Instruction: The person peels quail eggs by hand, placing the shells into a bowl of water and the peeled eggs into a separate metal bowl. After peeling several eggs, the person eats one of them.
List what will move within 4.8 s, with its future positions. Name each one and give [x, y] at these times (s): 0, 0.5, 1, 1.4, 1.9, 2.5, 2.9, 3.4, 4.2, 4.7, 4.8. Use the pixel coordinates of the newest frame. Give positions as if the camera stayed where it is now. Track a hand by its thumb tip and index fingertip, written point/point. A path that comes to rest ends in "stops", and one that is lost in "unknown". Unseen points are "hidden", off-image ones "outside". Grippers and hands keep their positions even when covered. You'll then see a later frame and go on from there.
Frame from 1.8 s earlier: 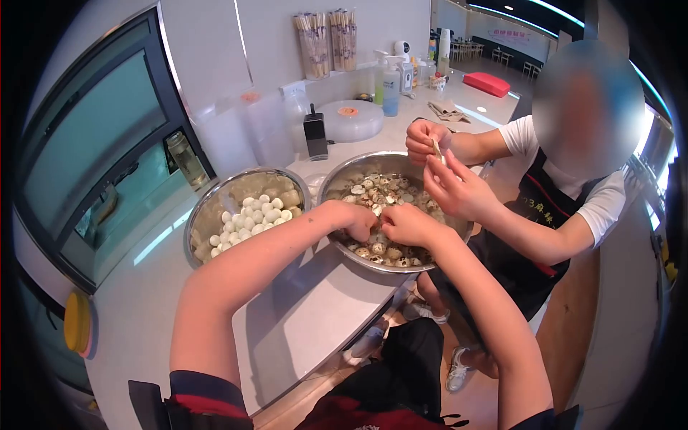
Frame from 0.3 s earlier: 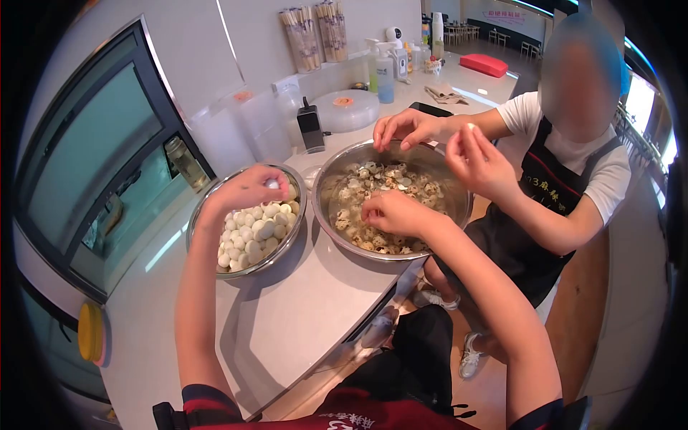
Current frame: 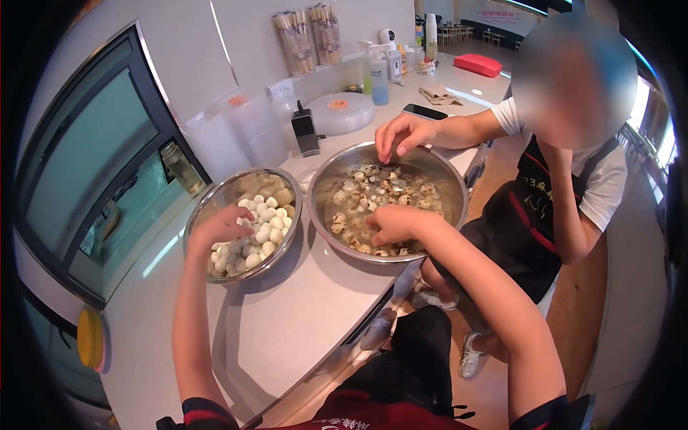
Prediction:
left hand: [250, 231]/[248, 226] [364, 192]/[364, 189] [370, 173]/[371, 175] [362, 169]/[365, 185] [355, 170]/[359, 173] [349, 173]/[350, 163] [349, 168]/[358, 169] [353, 166]/[353, 185] [360, 173]/[369, 183] [340, 163]/[361, 171] [339, 163]/[361, 171]
right hand: [377, 241]/[372, 230] [369, 222]/[360, 203] [375, 185]/[379, 181] [372, 178]/[374, 188] [369, 175]/[378, 181] [361, 197]/[375, 178] [360, 189]/[373, 175] [358, 192]/[372, 185] [368, 181]/[374, 185] [369, 188]/[372, 186] [368, 181]/[371, 181]

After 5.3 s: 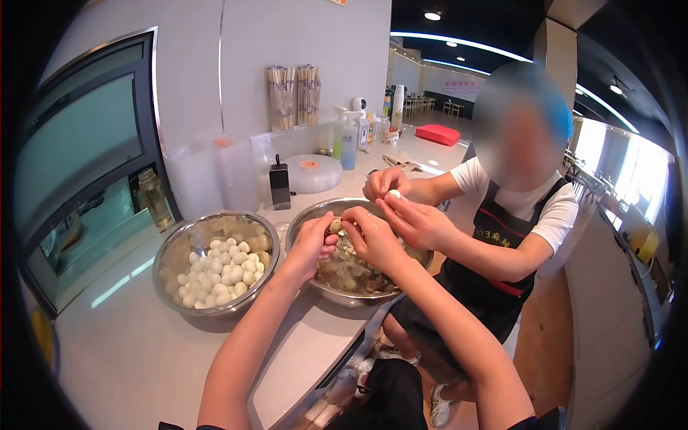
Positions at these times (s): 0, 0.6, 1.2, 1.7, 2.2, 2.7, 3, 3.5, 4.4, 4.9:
left hand: [332, 212]/[337, 225] [335, 215]/[336, 229] [331, 215]/[340, 216] [339, 216]/[339, 213] [335, 211]/[339, 211] [336, 213]/[340, 210] [335, 214]/[341, 213] [333, 213]/[343, 212] [339, 217]/[346, 221] [337, 214]/[344, 213]
right hand: [346, 225]/[347, 221] [349, 223]/[351, 220] [350, 223]/[354, 219] [348, 224]/[352, 220] [350, 225]/[355, 218] [347, 226]/[352, 221] [353, 218]/[358, 213] stops

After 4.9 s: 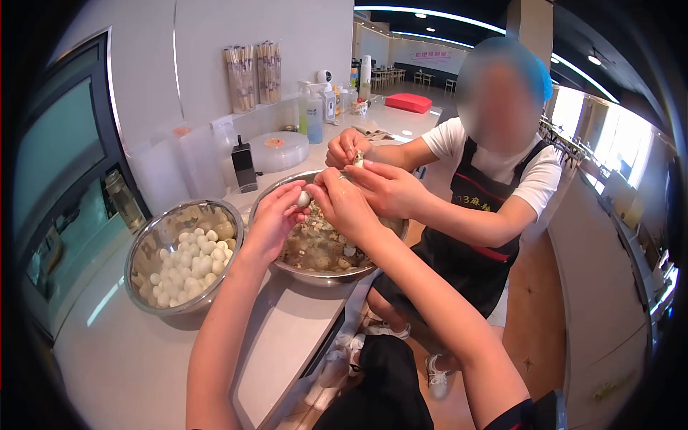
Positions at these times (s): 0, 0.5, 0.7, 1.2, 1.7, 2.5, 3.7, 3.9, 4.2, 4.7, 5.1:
quail egg: [303, 198] [308, 202] [304, 201] [306, 200] [310, 200] [303, 198] [298, 196] [300, 195] [296, 194] [289, 193] hidden
left hand: [297, 188]/[306, 187] [300, 191]/[309, 194] [298, 192]/[307, 191] [299, 192]/[308, 187] [305, 194]/[310, 192] [299, 193]/[303, 187] [291, 191]/[298, 180] [293, 190]/[299, 181] [288, 188]/[297, 181] [281, 185]/[290, 180] [310, 214]/[309, 213]
right hand: [313, 189]/[321, 186] [313, 192]/[320, 187] [311, 194]/[318, 191] [313, 191]/[323, 187] [314, 193]/[323, 188] [319, 184]/[328, 181] [338, 168]/[342, 167] [343, 166]/[346, 167] [353, 162]/[352, 163] [356, 159]/[355, 162] [315, 203]/[325, 201]

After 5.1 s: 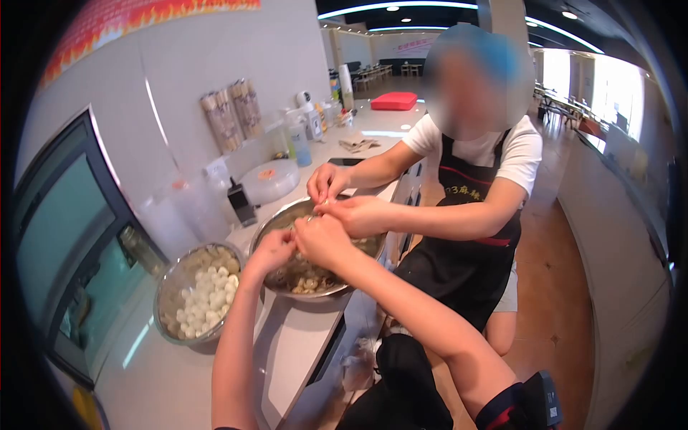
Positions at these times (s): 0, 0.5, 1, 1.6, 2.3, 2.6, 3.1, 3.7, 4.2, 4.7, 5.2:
quail egg: hidden hidden hidden hidden hidden hidden hidden [297, 245] [287, 233] [268, 226] [276, 226]
left hand: [296, 243]/[296, 242] [294, 268]/[293, 265] [299, 273]/[297, 268] [293, 254]/[290, 253] [239, 250]/[237, 246] [288, 254]/[293, 248] [295, 250]/[284, 253] [293, 243]/[291, 255] [281, 234]/[285, 241] [261, 219]/[265, 228] [270, 228]/[276, 226]
right hand: [296, 235]/[305, 231] [317, 270]/[316, 267] [317, 271]/[315, 268] [313, 263]/[319, 254] [323, 258]/[322, 253] [325, 255]/[326, 251] [307, 249]/[311, 238] [298, 252]/[301, 238] [288, 238]/[290, 227] [270, 232]/[272, 221] [281, 221]/[280, 222]

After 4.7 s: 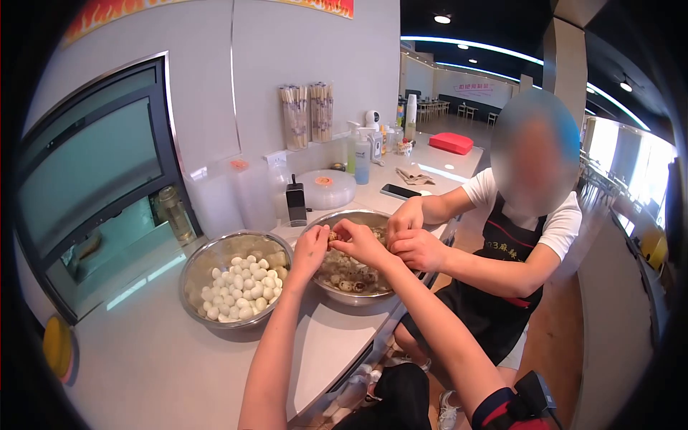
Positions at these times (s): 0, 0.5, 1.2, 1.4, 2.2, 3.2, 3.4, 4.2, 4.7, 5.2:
quail egg: [332, 235] [344, 238] [347, 245] [346, 240] [345, 237] [342, 245] [342, 244] [345, 247] [336, 246] [346, 249]
left hand: [327, 227]/[327, 236] [337, 239]/[342, 238] [348, 245]/[350, 239] [346, 244]/[347, 233] [338, 235]/[345, 230] [343, 240]/[343, 235] [340, 239]/[342, 235] [345, 240]/[345, 235] [335, 236]/[339, 228] [346, 239]/[350, 232]
right hand: [334, 242]/[337, 232] [352, 236]/[349, 235] [359, 235]/[360, 234] [357, 241]/[360, 235] [359, 238]/[362, 235] [359, 233]/[363, 231] [362, 230]/[366, 229] [351, 238]/[356, 237] [343, 247]/[349, 240] [353, 240]/[357, 237]

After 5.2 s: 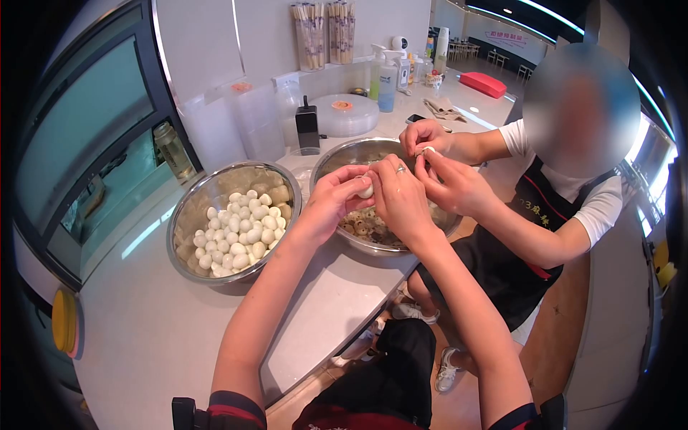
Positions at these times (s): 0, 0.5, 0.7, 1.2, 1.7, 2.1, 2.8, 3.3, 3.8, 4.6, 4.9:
left hand: [365, 176]/[370, 167] [369, 181]/[372, 169] [367, 182]/[369, 173] [362, 179]/[359, 173] [358, 192]/[353, 189] [360, 204]/[355, 202] [241, 177]/[239, 184] [340, 213]/[342, 209] [412, 216]/[415, 215] [345, 190]/[346, 184] [348, 195]/[346, 187]
right hand: [374, 177]/[379, 174] [386, 163]/[391, 162] [391, 162]/[396, 161] [387, 189]/[389, 183] [389, 215]/[389, 216] [382, 220]/[385, 218] [386, 215]/[385, 213] [372, 218]/[369, 218] [371, 200]/[375, 195] [363, 221]/[376, 217] [364, 222]/[376, 218]

